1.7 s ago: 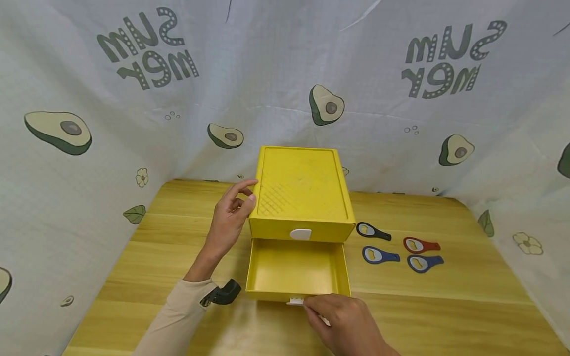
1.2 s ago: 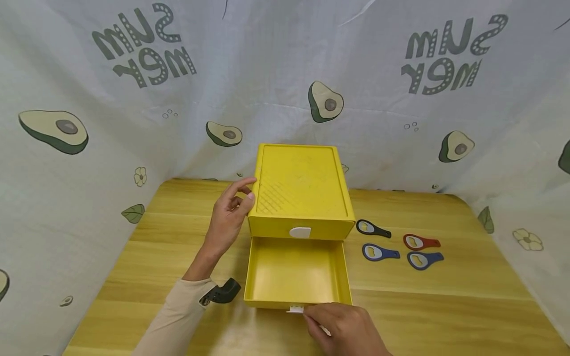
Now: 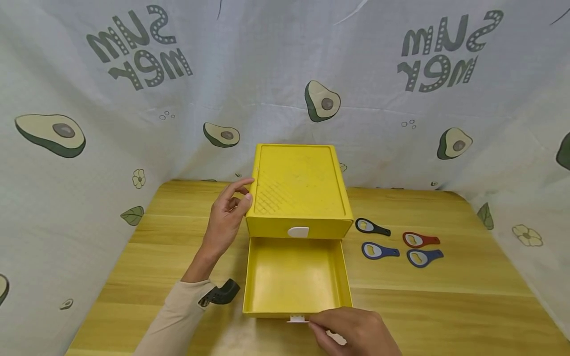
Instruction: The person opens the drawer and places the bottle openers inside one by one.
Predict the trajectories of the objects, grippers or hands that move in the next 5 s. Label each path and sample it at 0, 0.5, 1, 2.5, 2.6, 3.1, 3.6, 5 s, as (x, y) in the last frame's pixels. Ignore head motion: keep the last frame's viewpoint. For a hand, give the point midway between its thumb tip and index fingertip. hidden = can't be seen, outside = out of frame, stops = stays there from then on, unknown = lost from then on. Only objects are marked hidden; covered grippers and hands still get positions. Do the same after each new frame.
blue bottle opener: (379, 251) (379, 251) (379, 251) (378, 249) (378, 250) (377, 245) (372, 246) (302, 267)
right hand: (319, 331) (344, 303) (375, 259) (393, 255) (393, 255) (394, 252) (389, 256) (316, 274)

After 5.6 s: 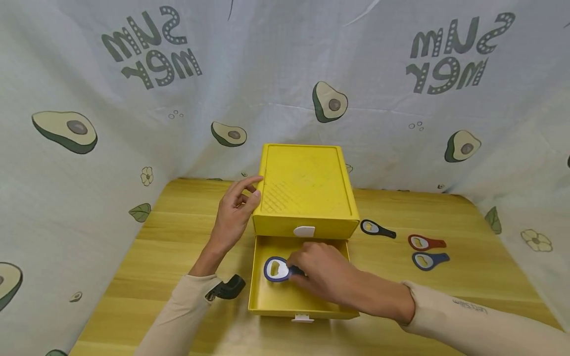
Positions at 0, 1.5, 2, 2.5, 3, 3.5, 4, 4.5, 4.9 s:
right hand: (300, 278) (318, 271) (367, 252) (406, 236) (429, 247) (445, 261) (447, 264) (445, 266) (442, 263)

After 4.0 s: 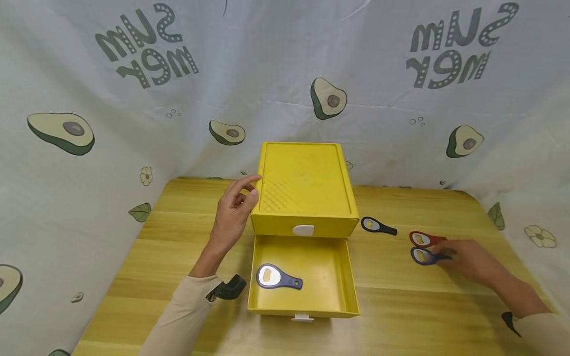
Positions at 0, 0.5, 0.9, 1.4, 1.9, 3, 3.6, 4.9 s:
blue bottle opener: (429, 257) (429, 256) (425, 253) (406, 246) (391, 248) (341, 261) (314, 261) (316, 265)
right hand: (448, 262) (447, 264) (443, 260) (424, 254) (408, 260) (358, 274) (329, 270) (339, 285)

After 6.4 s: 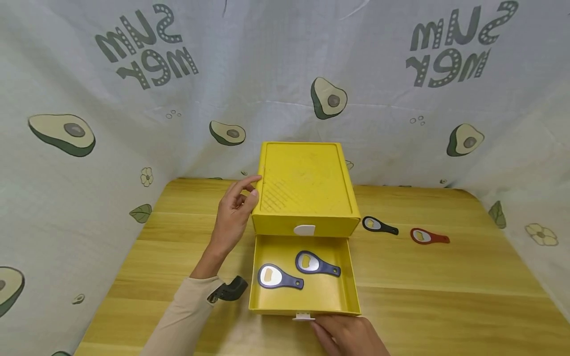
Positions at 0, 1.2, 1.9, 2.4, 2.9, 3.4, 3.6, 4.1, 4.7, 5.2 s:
yellow middle drawer with white tab: (304, 279) (302, 252) (302, 244) stops
yellow bottom drawer with white tab: hidden hidden (299, 257) (299, 257) (299, 257) (299, 257) (299, 257) (298, 260) (298, 266) (299, 275)
right hand: (323, 336) (319, 274) (319, 258) (319, 259) (320, 264) (317, 265) (318, 266) (316, 270) (317, 287) (319, 305)

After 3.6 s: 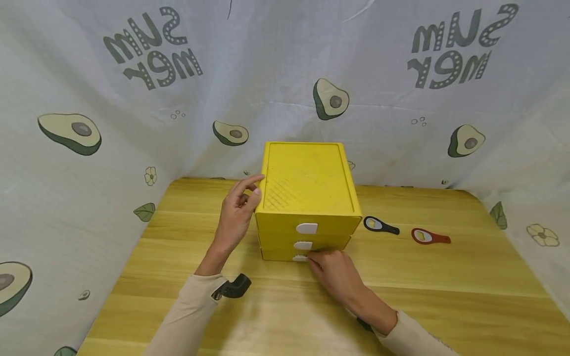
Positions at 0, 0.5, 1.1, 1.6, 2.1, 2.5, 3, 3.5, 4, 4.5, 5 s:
yellow bottom drawer with white tab: (301, 256) (300, 259) (300, 265) (301, 273) (301, 280) (301, 287) (300, 292) stops
right hand: (319, 265) (318, 269) (319, 286) (321, 303) (327, 319) (316, 352) outside outside (335, 326) (362, 268) (387, 232)

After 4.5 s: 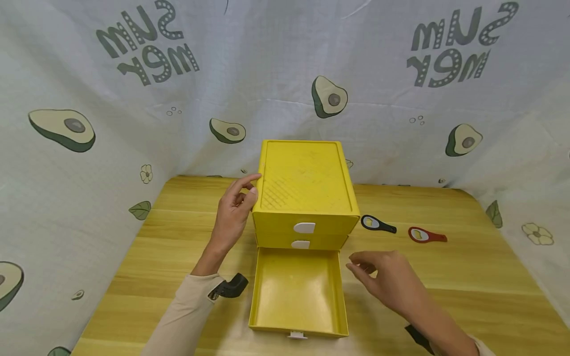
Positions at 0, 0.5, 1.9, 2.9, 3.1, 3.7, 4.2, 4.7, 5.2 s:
black bottle opener: (378, 224) (378, 224) (377, 226) (372, 235) (370, 242) (359, 265) (324, 272) (301, 274) (287, 282)
right hand: (360, 267) (384, 231) (393, 233) (389, 245) (389, 254) (377, 278) (342, 283) (318, 283) (305, 290)

